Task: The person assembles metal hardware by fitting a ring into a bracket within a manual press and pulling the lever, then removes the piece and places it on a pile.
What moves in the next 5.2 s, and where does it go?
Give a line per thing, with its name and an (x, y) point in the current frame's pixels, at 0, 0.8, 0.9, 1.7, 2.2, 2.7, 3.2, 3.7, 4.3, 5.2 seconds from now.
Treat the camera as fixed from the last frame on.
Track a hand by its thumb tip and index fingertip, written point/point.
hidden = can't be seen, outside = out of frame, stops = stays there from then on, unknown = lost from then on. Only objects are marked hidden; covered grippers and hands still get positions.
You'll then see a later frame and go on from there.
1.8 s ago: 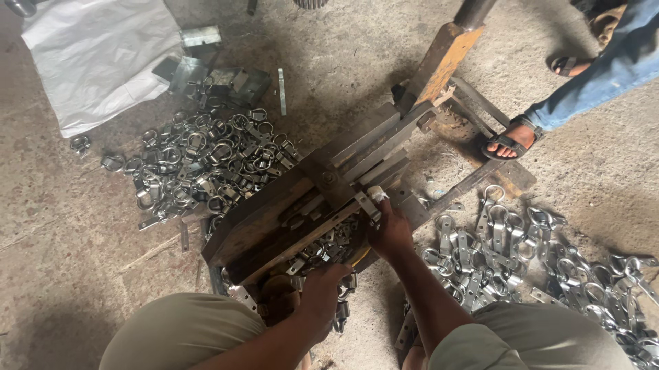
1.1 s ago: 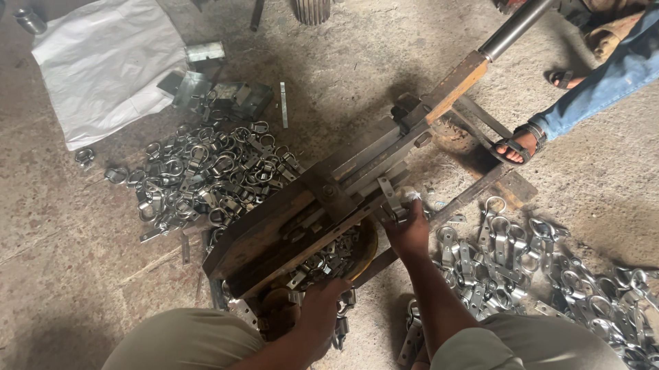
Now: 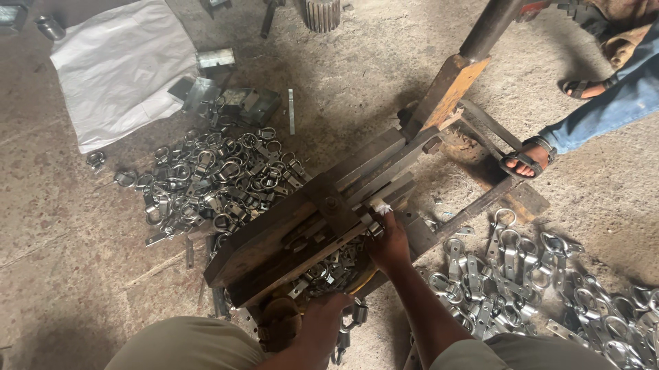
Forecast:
metal ring bracket: (374, 223) (438, 212) (372, 123) hidden hidden hidden hidden hidden hidden hidden
metal ring bracket: hidden hidden hidden (396, 219) (387, 222) (381, 230) (379, 233) (382, 227) (388, 227) (385, 215)
bunch of metal ring brackets: (350, 324) (345, 318) (347, 313) (349, 340) (351, 289) (347, 304) (338, 301) (336, 299) (328, 304) (321, 305)
left hand: (347, 299)/(349, 311) (347, 298)/(347, 304) (349, 290)/(350, 295) (394, 305)/(386, 308) (403, 266)/(387, 264) (396, 284)/(380, 279) (386, 279)/(371, 272) (376, 267)/(362, 268) (368, 265)/(354, 271) (360, 270)/(344, 278)
right hand: (363, 237)/(377, 214) (421, 196)/(452, 177) (419, 182)/(451, 161) (394, 242)/(417, 223) (387, 243)/(401, 221) (372, 244)/(388, 223) (369, 247)/(384, 227) (375, 241)/(395, 220) (384, 253)/(403, 218) (379, 230)/(396, 210)

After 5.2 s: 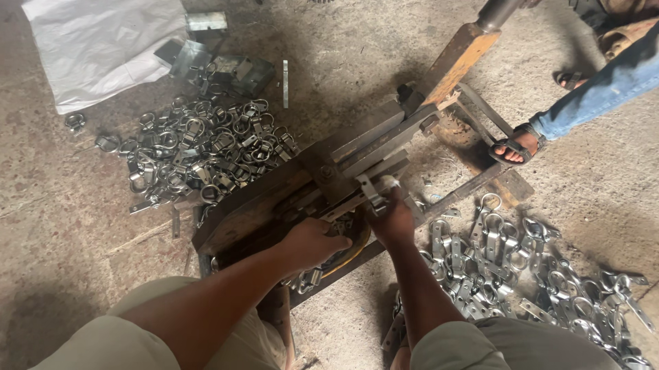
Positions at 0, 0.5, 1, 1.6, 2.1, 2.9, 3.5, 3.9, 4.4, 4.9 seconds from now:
metal ring bracket: (374, 196) (367, 202) (369, 199) (377, 203) (434, 90) (293, 67) stops
metal ring bracket: hidden hidden hidden hidden hidden (361, 274) (394, 210) (398, 190) (384, 209) (382, 208)
bunch of metal ring brackets: (308, 277) (309, 277) (331, 264) (312, 255) (315, 256) (332, 270) stops
left hand: (349, 244)/(332, 253) (349, 244)/(334, 251) (335, 231)/(337, 228) (293, 220)/(303, 228) (297, 219)/(305, 228) (328, 239)/(334, 249) (330, 243)/(337, 252) (335, 246)/(338, 256) stops
right hand: (368, 208)/(386, 189) (352, 214)/(375, 193) (356, 211)/(381, 186) (360, 213)/(382, 194) (441, 167)/(477, 150) (357, 252)/(364, 244) (382, 221)/(406, 197) (400, 200)/(420, 181) (380, 223)/(391, 199) (372, 221)/(388, 200)

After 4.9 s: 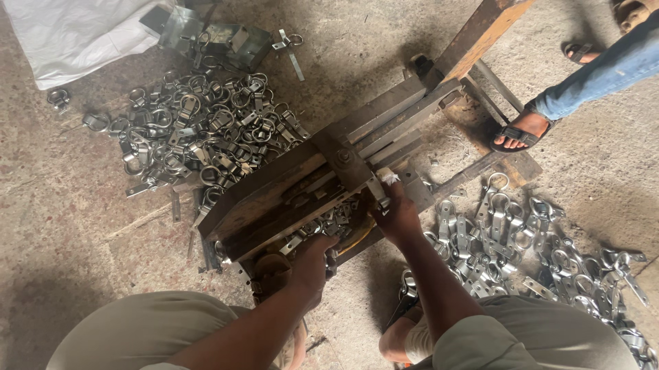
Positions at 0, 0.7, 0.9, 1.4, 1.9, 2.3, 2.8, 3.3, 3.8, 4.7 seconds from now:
metal ring bracket: (379, 195) (379, 194) (379, 195) (380, 196) (378, 195) (378, 194) (378, 195) (379, 196) (385, 181) (370, 192)
left hand: (334, 239)/(335, 251) (334, 240)/(337, 251) (334, 241)/(336, 252) (339, 243)/(339, 254) (342, 246)/(340, 254) (343, 247)/(341, 255) (345, 249)/(346, 258) stops
right hand: (369, 208)/(386, 187) (369, 206)/(384, 185) (370, 207)/(388, 188) (371, 207)/(387, 190) (371, 207)/(386, 192) (372, 208)/(387, 188) (371, 207)/(384, 188) (371, 207)/(386, 189) (383, 200)/(397, 180) (361, 199)/(374, 177)

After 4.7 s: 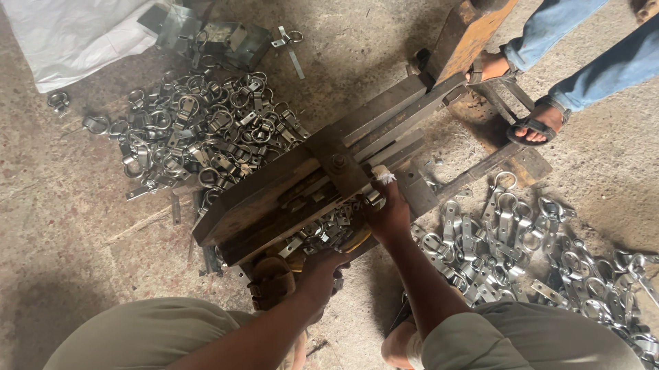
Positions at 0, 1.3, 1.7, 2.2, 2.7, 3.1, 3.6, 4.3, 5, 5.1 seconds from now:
metal ring bracket: (373, 197) (426, 193) (266, 40) hidden hidden hidden hidden hidden hidden hidden
metal ring bracket: hidden hidden hidden (422, 191) (385, 199) (381, 204) (384, 202) (382, 183) (372, 194) (373, 194)
bunch of metal ring brackets: (337, 280) (335, 284) (342, 280) (342, 303) hidden hidden hidden hidden (331, 256) (330, 255)
left hand: (345, 256)/(346, 266) (345, 264)/(348, 273) (347, 265)/(354, 270) (365, 282)/(371, 283) (362, 280)/(367, 280) (364, 281)/(368, 283) (360, 279)/(363, 278) (354, 272)/(358, 271) (335, 237)/(342, 237) (334, 236)/(341, 237)
right hand: (363, 205)/(378, 182) (418, 190)/(458, 190) (384, 206)/(393, 204) (403, 212)/(432, 195) (383, 214)/(397, 191) (376, 219)/(390, 198) (378, 216)/(393, 194) (374, 192)/(392, 178) (360, 200)/(377, 180) (360, 200)/(377, 180)

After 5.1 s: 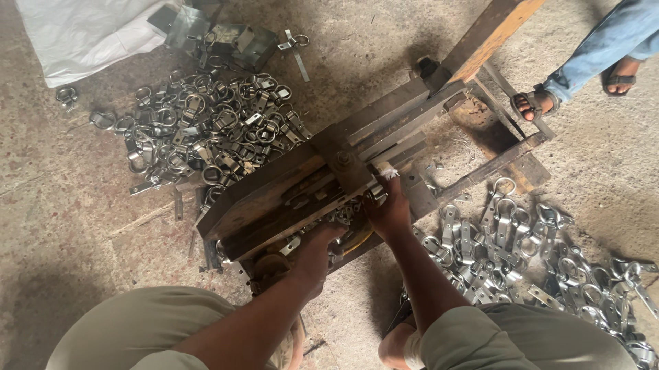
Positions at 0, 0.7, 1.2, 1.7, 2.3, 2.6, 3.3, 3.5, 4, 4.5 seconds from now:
metal ring bracket: hidden hidden (366, 232) (373, 223) (362, 232) (362, 223) (398, 186) (388, 183) (381, 189) (379, 187)
bunch of metal ring brackets: (335, 250) hidden hidden hidden hidden hidden (347, 248) (349, 247) (349, 245) (344, 244)
left hand: (339, 231)/(346, 232) (337, 228)/(344, 228) (364, 245)/(372, 251) (379, 275)/(382, 267) (358, 222)/(362, 240) (354, 225)/(358, 230) (366, 246)/(361, 246) (368, 249)/(361, 248) (369, 249)/(360, 249) (364, 248)/(356, 245)
right hand: (364, 197)/(381, 178) (473, 169)/(478, 156) (364, 214)/(363, 220) (380, 210)/(378, 202) (386, 250)/(382, 213) (352, 246)/(372, 218) (389, 209)/(413, 184) (380, 199)/(402, 176) (371, 202)/(390, 179) (370, 200)/(387, 178)

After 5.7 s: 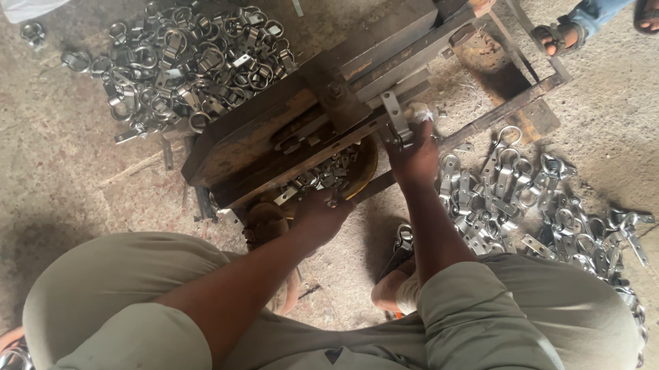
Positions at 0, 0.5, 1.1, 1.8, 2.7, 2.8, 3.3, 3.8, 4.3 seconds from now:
metal ring bracket: (397, 119) (376, 130) (373, 133) (376, 131) hidden hidden hidden hidden hidden
metal ring bracket: hidden hidden hidden hidden (363, 186) (367, 190) (415, 129) (384, 145) (383, 145)
bunch of metal ring brackets: (332, 201) (334, 200) (332, 201) hidden hidden hidden (358, 217) (360, 215) (356, 211)
left hand: (354, 203)/(345, 206) (357, 205)/(346, 209) (353, 205)/(344, 207) (352, 194)/(350, 194) (364, 204)/(373, 205) (370, 212)/(376, 212) (378, 227)/(375, 217) (375, 222)/(369, 219) (372, 217)/(366, 214)
right hand: (385, 140)/(416, 122) (357, 142)/(382, 116) (360, 140)/(377, 114) (363, 140)/(380, 122) (352, 172)/(357, 166) (354, 171)/(352, 170) (402, 160)/(433, 134) (382, 170)/(395, 135) (381, 169)/(395, 139)

